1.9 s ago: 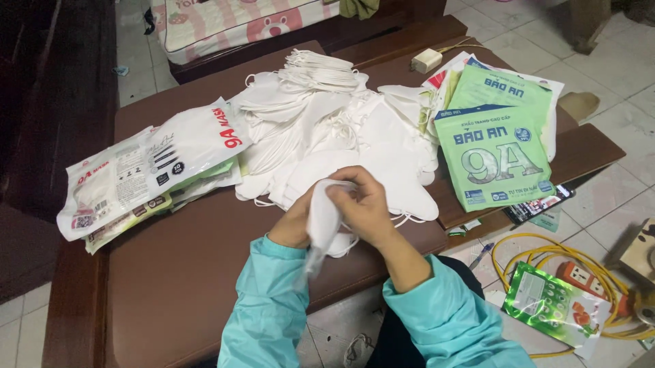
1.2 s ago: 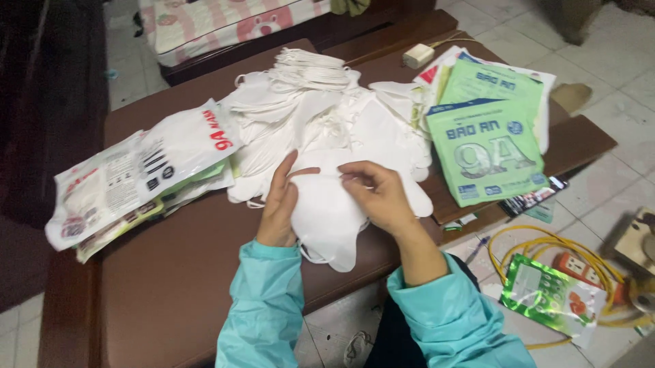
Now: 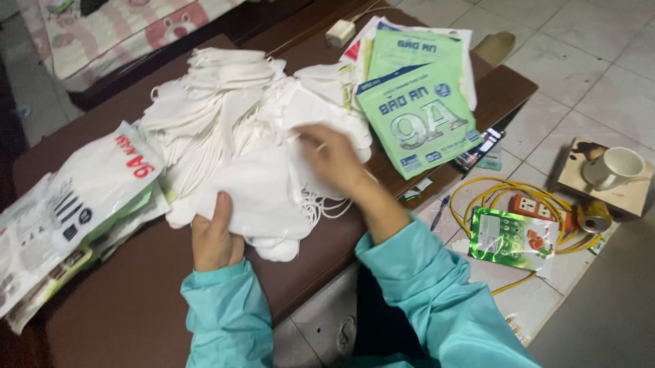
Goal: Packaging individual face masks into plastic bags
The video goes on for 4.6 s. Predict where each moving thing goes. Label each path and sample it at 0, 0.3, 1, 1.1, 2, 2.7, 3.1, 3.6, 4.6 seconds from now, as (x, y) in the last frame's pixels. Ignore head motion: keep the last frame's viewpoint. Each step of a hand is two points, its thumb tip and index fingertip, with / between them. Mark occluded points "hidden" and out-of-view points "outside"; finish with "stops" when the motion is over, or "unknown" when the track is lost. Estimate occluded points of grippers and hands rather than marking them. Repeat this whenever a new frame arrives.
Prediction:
stack of white face masks: (256, 196) (254, 194) (258, 191) (258, 190) (272, 198) (270, 202) (272, 196) stops
white face mask: hidden (327, 163) (328, 163) (326, 124) (278, 197) hidden hidden hidden hidden
white face mask: hidden hidden hidden (338, 181) (333, 170) (279, 198) (275, 193) hidden hidden
white face mask: hidden hidden hidden hidden hidden (354, 178) (329, 166) (317, 136) (275, 195)
left hand: (223, 194)/(223, 183) (215, 191)/(222, 185) (219, 188)/(225, 180) (217, 187)/(221, 178) (244, 194)/(227, 174) (240, 189)/(239, 180) (243, 194)/(227, 173) (230, 188)/(240, 177) (249, 193)/(250, 182)
right hand: (303, 147)/(292, 134) (339, 150)/(339, 130) (341, 138)/(342, 132) (352, 114)/(361, 102) (337, 156)/(340, 142) (290, 165)/(292, 149) (336, 152)/(338, 132) (340, 118)/(345, 113) (337, 125)/(343, 108)

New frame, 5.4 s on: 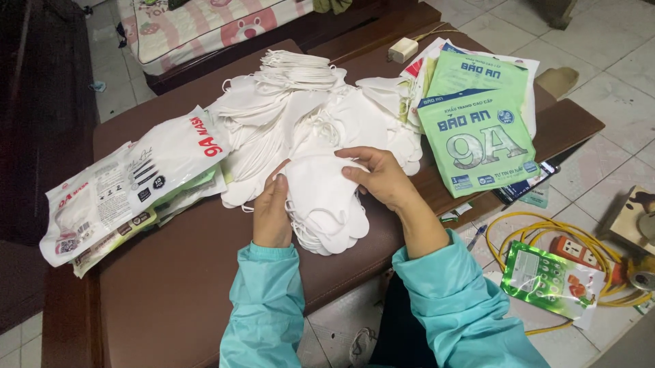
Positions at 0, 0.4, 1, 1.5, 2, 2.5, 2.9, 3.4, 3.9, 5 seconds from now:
stack of white face masks: (317, 199) (312, 196) (311, 191) (309, 188) (309, 187) (312, 186) (305, 198) (307, 201) (314, 192) (264, 192)
white face mask: (320, 192) (351, 158) (313, 186) (311, 185) (310, 184) (313, 183) hidden hidden hidden hidden
white face mask: hidden hidden (357, 122) (362, 122) (381, 106) (416, 108) (332, 173) (332, 174) (316, 187) hidden
white face mask: hidden hidden hidden hidden (402, 80) (409, 163) (419, 149) (414, 153) (414, 153) hidden
left hand: (284, 174)/(302, 169) (277, 180)/(284, 179) (280, 179)/(269, 170) (280, 185)/(282, 171) (281, 180)/(280, 168) (281, 179)/(281, 168) (273, 177)/(283, 165) (275, 178)/(280, 178) (283, 184)/(252, 159) (251, 194)/(248, 179)
right hand: (343, 171)/(340, 153) (373, 146)/(375, 132) (376, 136)/(386, 123) (371, 141)/(387, 130) (434, 115)/(435, 110) (448, 112)/(452, 107) (360, 143)/(362, 132) (368, 140)/(365, 133) (339, 160)/(337, 142) (353, 160)/(360, 144)

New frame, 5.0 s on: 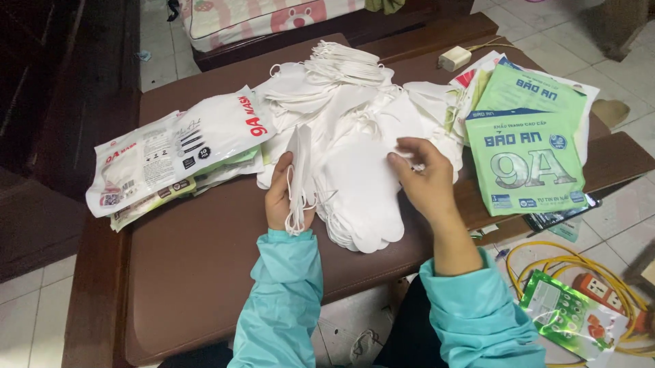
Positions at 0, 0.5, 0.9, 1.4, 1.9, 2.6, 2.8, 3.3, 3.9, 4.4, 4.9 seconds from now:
stack of white face masks: (301, 176) (300, 185) (288, 194) (298, 185) (307, 178) (301, 198) (295, 197) (289, 200) (304, 215) (290, 211) (302, 211)
white face mask: (363, 189) (363, 189) (363, 189) (359, 185) (366, 180) (302, 198) (297, 197) (291, 200) hidden hidden hidden
white face mask: hidden hidden hidden hidden hidden (364, 202) (364, 202) (360, 200) (303, 213) (289, 209) hidden
white face mask: hidden hidden hidden hidden hidden hidden hidden hidden hidden (363, 196) (304, 211)
left hand: (289, 176)/(288, 161) (287, 181)/(287, 167) (279, 190)/(277, 177) (282, 181)/(283, 167) (285, 171)/(286, 161) (278, 181)/(284, 186) (270, 180)/(277, 184) (264, 183)/(270, 188) (298, 198)/(297, 204) (272, 190)/(274, 196) (284, 193)/(287, 196)
right hand: (397, 157)/(406, 143) (399, 150)/(407, 144) (382, 158)/(396, 145) (384, 167)/(397, 144) (402, 157)/(403, 155) (376, 184)/(394, 168) (379, 189)/(396, 166) (383, 185)/(395, 179) (331, 196)/(337, 184) (385, 174)/(393, 170) (327, 194)/(338, 175)

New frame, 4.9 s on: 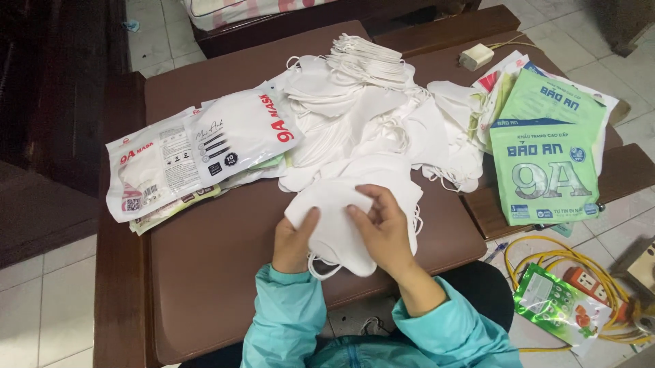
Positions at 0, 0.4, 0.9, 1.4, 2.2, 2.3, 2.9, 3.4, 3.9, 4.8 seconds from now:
stack of white face masks: (333, 223) (318, 216) (315, 212) (327, 216) (313, 218) (311, 214) (315, 211) (305, 211) (325, 223) (310, 215)
white face mask: (335, 223) (319, 216) (315, 212) hidden hidden hidden hidden hidden hidden hidden
white face mask: hidden (386, 212) (388, 210) (329, 216) hidden hidden hidden hidden hidden hidden
white face mask: hidden hidden hidden hidden (351, 197) (372, 194) (317, 211) (306, 211) hidden hidden
white face mask: hidden hidden hidden hidden hidden hidden (372, 212) (387, 192) (329, 220) (311, 215)
left hand: (315, 205)/(316, 207) (304, 197)/(300, 198) (303, 189)/(302, 194) (293, 194)/(311, 202) (275, 189)/(301, 199) (272, 188)/(297, 197) (299, 198)/(293, 193) (282, 202)/(242, 187) (295, 210)/(299, 199) (285, 203)/(288, 195)
right hand: (358, 207)/(369, 187) (399, 196)/(414, 184) (430, 181)/(436, 179) (358, 192)/(358, 181) (392, 191)/(394, 185) (410, 183)/(411, 179) (380, 188)/(385, 175) (422, 185)/(424, 183) (359, 203)/(359, 197) (427, 164)/(431, 161)

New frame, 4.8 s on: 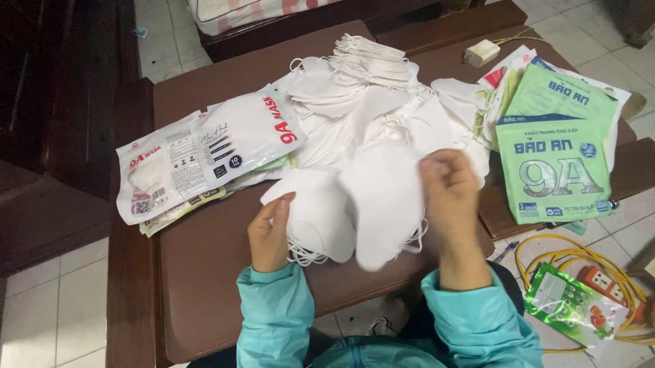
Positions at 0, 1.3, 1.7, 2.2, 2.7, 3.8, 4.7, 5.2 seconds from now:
stack of white face masks: (312, 213) (309, 217) (311, 217) (324, 223) (330, 221) (320, 223) (300, 221) (306, 219)
white face mask: (385, 202) (310, 217) (312, 217) hidden hidden hidden hidden hidden
white face mask: hidden (380, 204) (398, 191) (331, 210) (410, 213) (327, 223) (301, 221) (306, 219)
left hand: (287, 201)/(291, 194) (288, 213)/(286, 203) (292, 213)/(289, 202) (311, 217)/(326, 207) (302, 210)/(308, 204) (321, 236)/(275, 212) (286, 215)/(283, 198) (296, 215)/(238, 202)
right hand: (429, 159)/(433, 157) (397, 179)/(405, 170) (433, 163)/(445, 156) (322, 218)/(328, 193) (461, 169)/(454, 170) (324, 286)/(336, 206) (398, 192)/(421, 170) (421, 179)/(426, 177)

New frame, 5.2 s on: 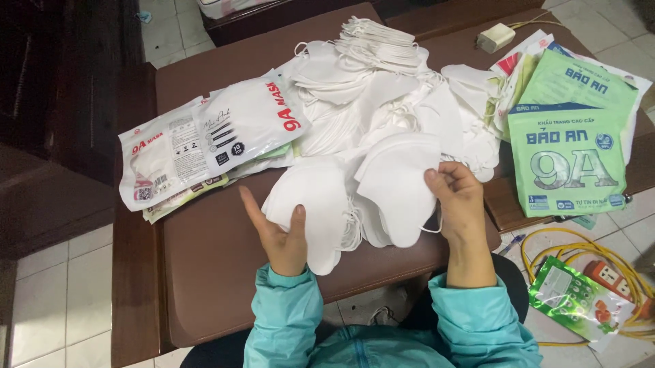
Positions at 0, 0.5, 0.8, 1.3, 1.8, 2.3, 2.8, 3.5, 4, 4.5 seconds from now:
stack of white face masks: (310, 210) (318, 216) (319, 214) (329, 218) (312, 214) (324, 222) (318, 219) (319, 221) (314, 217) (314, 217)
white face mask: (399, 184) (320, 216) (318, 214) hidden hidden hidden hidden hidden hidden hidden
white face mask: hidden (390, 193) (404, 179) (334, 220) (314, 214) hidden hidden hidden hidden hidden
white face mask: hidden hidden hidden (394, 172) (388, 189) (328, 223) (320, 221) (321, 222) (315, 219) (314, 219)
white face mask: hidden hidden hidden hidden hidden (389, 168) (387, 193) stops
left hand: (299, 206)/(241, 192) (302, 212)/(295, 195) (303, 215)/(304, 203) (310, 214)/(298, 200) (290, 216)/(287, 205) (305, 216)/(297, 206) (297, 217)/(292, 206) (298, 217)/(290, 209) (294, 214)/(284, 207) (292, 209)/(287, 203)
right hand: (429, 171)/(434, 169) (417, 176)/(424, 179) (447, 171)/(447, 175) (371, 195)/(372, 197) (419, 174)/(426, 170) (371, 194)/(377, 183) (413, 173)/(422, 163) (400, 172)/(409, 161) (393, 178)/(407, 161) (416, 159)/(423, 154)

